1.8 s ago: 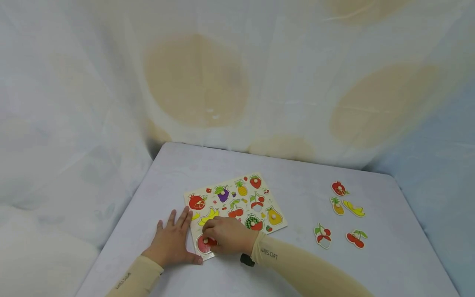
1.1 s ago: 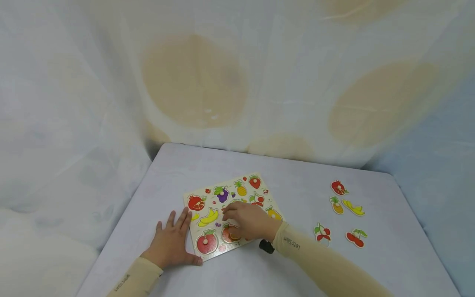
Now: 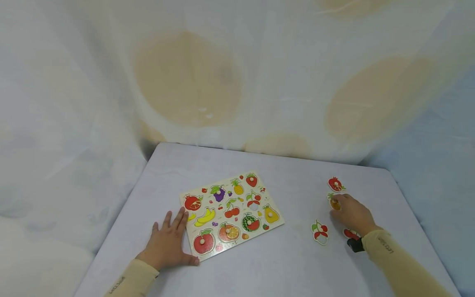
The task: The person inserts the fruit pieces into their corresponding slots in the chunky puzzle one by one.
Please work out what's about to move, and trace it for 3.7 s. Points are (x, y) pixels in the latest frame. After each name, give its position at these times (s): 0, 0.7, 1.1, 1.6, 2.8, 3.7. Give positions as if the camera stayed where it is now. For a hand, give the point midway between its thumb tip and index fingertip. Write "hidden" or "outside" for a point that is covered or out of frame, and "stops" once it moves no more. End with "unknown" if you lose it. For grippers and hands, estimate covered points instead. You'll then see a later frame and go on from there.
pineapple puzzle piece: (335, 202) (331, 202) (331, 201) (325, 201) (259, 187) (238, 188)
right hand: (332, 207) (330, 204) (330, 204) (325, 204) (259, 191) (237, 191)

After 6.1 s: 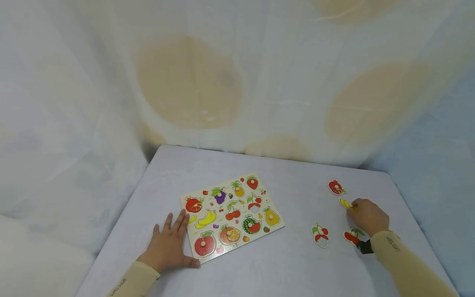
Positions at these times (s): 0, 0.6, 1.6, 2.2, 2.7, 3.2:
yellow banana puzzle piece: (349, 205) (343, 206) (340, 205) (337, 205) (317, 200) (264, 204)
right hand: (353, 210) (346, 208) (338, 209) (334, 208) (313, 203) (266, 206)

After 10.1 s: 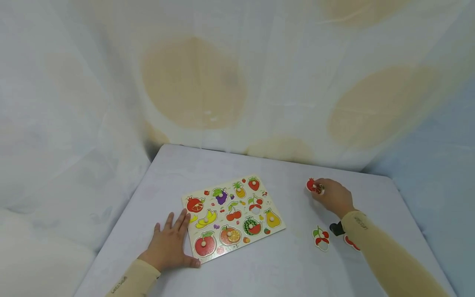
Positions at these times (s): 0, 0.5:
red pomegranate puzzle piece: (315, 186) (285, 187)
right hand: (314, 190) (287, 190)

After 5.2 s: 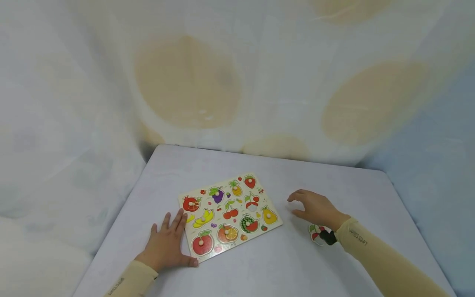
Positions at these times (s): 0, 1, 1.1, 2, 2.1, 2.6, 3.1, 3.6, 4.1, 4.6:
red and white lychee puzzle piece: (317, 234) (318, 233) (318, 234) (316, 232) (315, 229) (299, 216) (270, 205) (252, 202) stops

